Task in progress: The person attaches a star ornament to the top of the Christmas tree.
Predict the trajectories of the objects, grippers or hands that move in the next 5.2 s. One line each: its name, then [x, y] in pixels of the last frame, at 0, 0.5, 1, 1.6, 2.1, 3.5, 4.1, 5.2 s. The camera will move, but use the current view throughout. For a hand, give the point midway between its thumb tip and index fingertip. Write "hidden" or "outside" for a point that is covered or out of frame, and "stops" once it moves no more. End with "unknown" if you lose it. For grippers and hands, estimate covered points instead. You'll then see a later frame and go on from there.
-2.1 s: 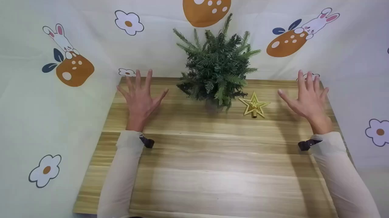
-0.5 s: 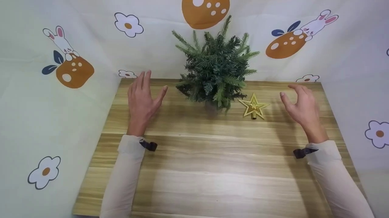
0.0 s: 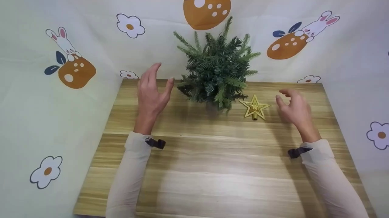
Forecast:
gold star tree topper: [255, 107] [255, 107] [255, 107] [254, 107] [254, 108] [261, 96] [274, 69] [286, 36]
left hand: [164, 72] [177, 63] [196, 51] [208, 42] [217, 60] stops
right hand: [276, 96] [269, 103] [263, 109] [257, 113] [257, 115] [261, 102] [274, 82] [280, 55]

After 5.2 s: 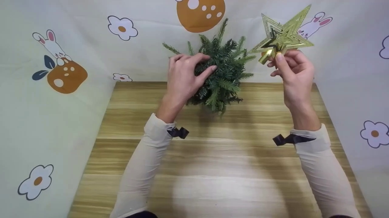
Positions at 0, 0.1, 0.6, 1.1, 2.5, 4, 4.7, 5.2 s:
gold star tree topper: [281, 38] [278, 39] [263, 30] [254, 24] [228, 11] [224, 20] [220, 25] [219, 26]
right hand: [275, 57] [272, 55] [260, 48] [251, 43] [230, 31] [225, 38] [223, 42] [224, 43]

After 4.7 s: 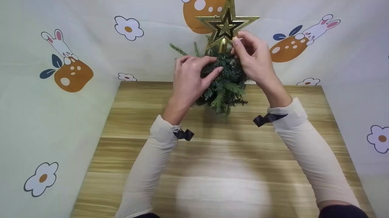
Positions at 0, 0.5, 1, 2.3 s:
right hand: [229, 43] [229, 44] [232, 46] [243, 52]

